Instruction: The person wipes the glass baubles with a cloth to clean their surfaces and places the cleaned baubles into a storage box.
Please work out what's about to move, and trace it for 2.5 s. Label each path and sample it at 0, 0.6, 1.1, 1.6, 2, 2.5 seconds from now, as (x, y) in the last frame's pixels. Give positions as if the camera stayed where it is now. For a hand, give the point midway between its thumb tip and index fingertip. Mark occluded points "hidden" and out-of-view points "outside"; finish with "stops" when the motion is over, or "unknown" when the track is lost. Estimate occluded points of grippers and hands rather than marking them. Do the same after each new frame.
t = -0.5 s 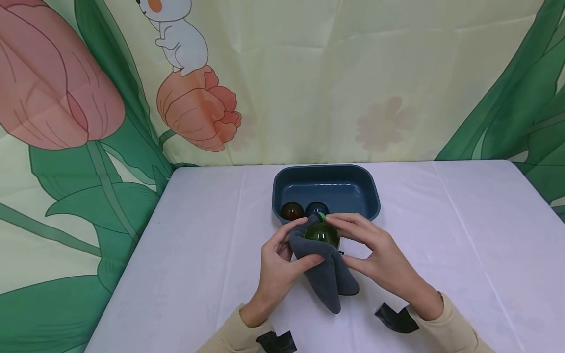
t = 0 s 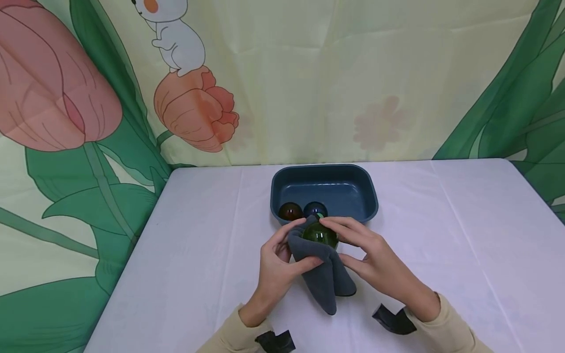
green glass bauble: (320, 238) (329, 232) (348, 206) (348, 201) (346, 202) (344, 204)
dark gray cloth: (322, 270) (325, 265) (331, 251) (323, 253) (320, 261) (311, 263)
left hand: (316, 238) (315, 234) (323, 228) (312, 240) (302, 251) (289, 257)
right hand: (332, 243) (338, 234) (354, 211) (354, 204) (350, 204) (347, 204)

